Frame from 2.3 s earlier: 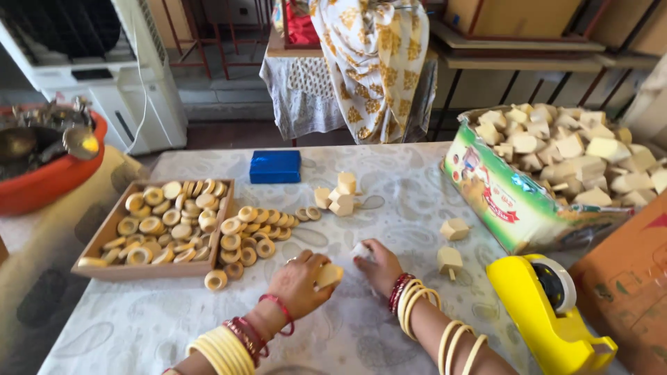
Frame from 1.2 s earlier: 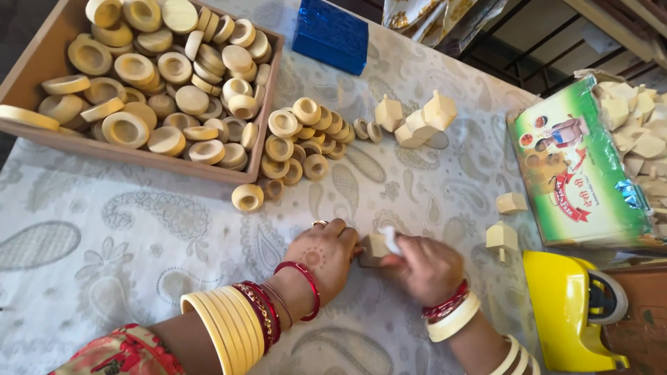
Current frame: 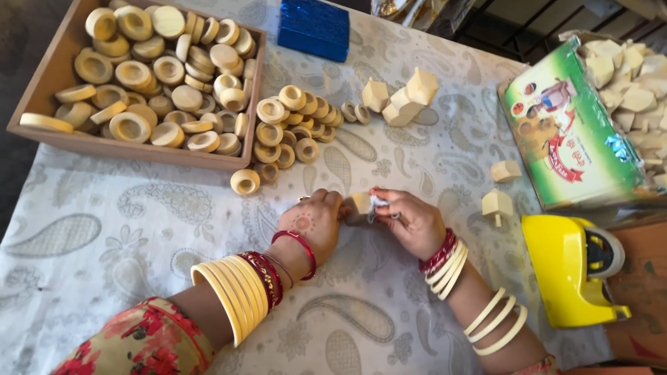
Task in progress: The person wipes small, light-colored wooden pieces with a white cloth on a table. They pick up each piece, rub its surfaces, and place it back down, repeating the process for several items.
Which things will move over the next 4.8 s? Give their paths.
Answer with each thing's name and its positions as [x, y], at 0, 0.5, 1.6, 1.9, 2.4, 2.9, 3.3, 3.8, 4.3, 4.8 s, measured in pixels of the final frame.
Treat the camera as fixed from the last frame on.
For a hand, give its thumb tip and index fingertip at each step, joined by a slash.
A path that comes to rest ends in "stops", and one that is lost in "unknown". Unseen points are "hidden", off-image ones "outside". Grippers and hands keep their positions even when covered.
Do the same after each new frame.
small white cloth: [377, 205] [352, 221] [388, 211] [373, 210] [355, 209] [384, 197] [376, 218] [370, 209] [402, 202] [372, 222]
left hand: [335, 218]/[337, 210] [329, 221]/[332, 212] [355, 222]/[337, 213] [337, 222]/[340, 221] [340, 223]/[334, 225] [337, 219]/[338, 220] [331, 223]/[336, 221] [327, 224]/[329, 219] [339, 206]/[335, 200] [345, 236]/[349, 192]
right hand: [379, 215]/[381, 209] [369, 227]/[359, 220] [386, 225]/[385, 217] [371, 229]/[373, 228] [370, 234]/[352, 234] [396, 210]/[390, 202] [375, 225]/[370, 217] [376, 223]/[369, 218] [400, 207]/[401, 190] [382, 230]/[366, 212]

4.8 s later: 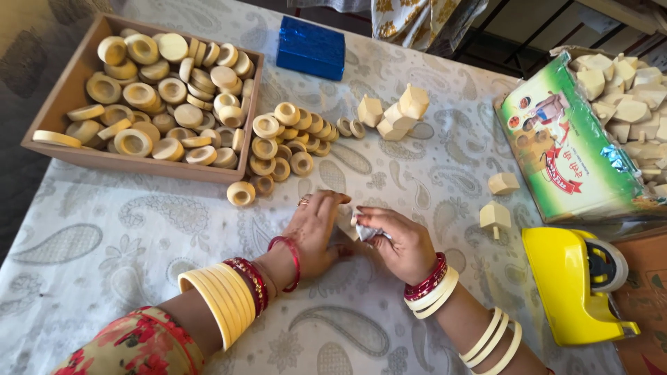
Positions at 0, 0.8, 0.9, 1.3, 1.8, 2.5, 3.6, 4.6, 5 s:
small wooden spinning top: [347, 221] [342, 236] [348, 231] [353, 227] [352, 218] [364, 217] [352, 223] [353, 214] [334, 235]
small white cloth: [367, 227] [358, 241] [372, 236] [370, 216] [388, 223] [382, 200] [383, 208] [395, 189] [397, 217]
left hand: [342, 242]/[343, 199] [350, 257]/[354, 228] [358, 255]/[347, 228] [356, 247]/[349, 216] [354, 235]/[358, 213] [354, 229]/[368, 216] [333, 228]/[352, 203] [348, 232]/[353, 200] [328, 227]/[342, 208]
right hand: [377, 234]/[361, 218] [366, 243]/[361, 234] [372, 236]/[371, 224] [371, 222]/[371, 205] [379, 222]/[386, 210] [374, 209]/[367, 197] [381, 218]/[374, 195] [389, 196]/[386, 183] [390, 250]/[389, 221]

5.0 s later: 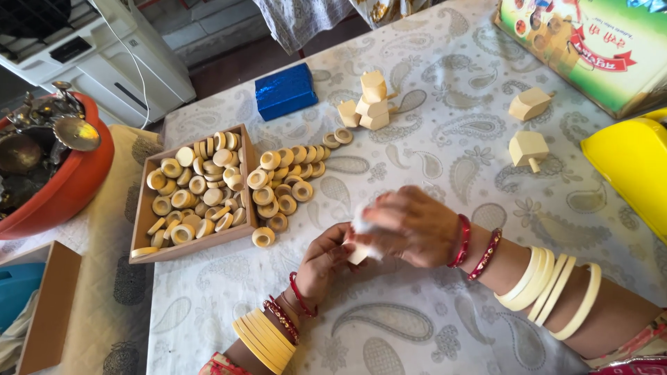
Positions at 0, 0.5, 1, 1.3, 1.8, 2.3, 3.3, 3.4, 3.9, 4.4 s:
small wooden spinning top: [357, 250] [353, 245] [352, 230] [329, 233] [346, 259] [351, 227] [326, 113] [327, 111] [337, 117] [338, 117]
small white cloth: [367, 225] [368, 238] [375, 233] [395, 184] [384, 210] [375, 230] [377, 216] [376, 217] [372, 221] [372, 223]
left hand: [348, 246]/[358, 224] [360, 261]/[355, 230] [348, 251]/[358, 237] [332, 246]/[319, 221] [346, 258]/[362, 237] [343, 240]/[357, 223] [330, 111]/[312, 98] [331, 111]/[318, 99] [345, 105]/[328, 108] [350, 110]/[325, 107]
right hand: [378, 255]/[352, 234] [370, 241]/[344, 212] [366, 220]/[346, 216] [399, 181]/[390, 149] [363, 260]/[337, 237] [373, 225]/[351, 212] [382, 225]/[370, 198] [382, 226]/[370, 199] [378, 232]/[366, 202] [376, 233]/[365, 205]

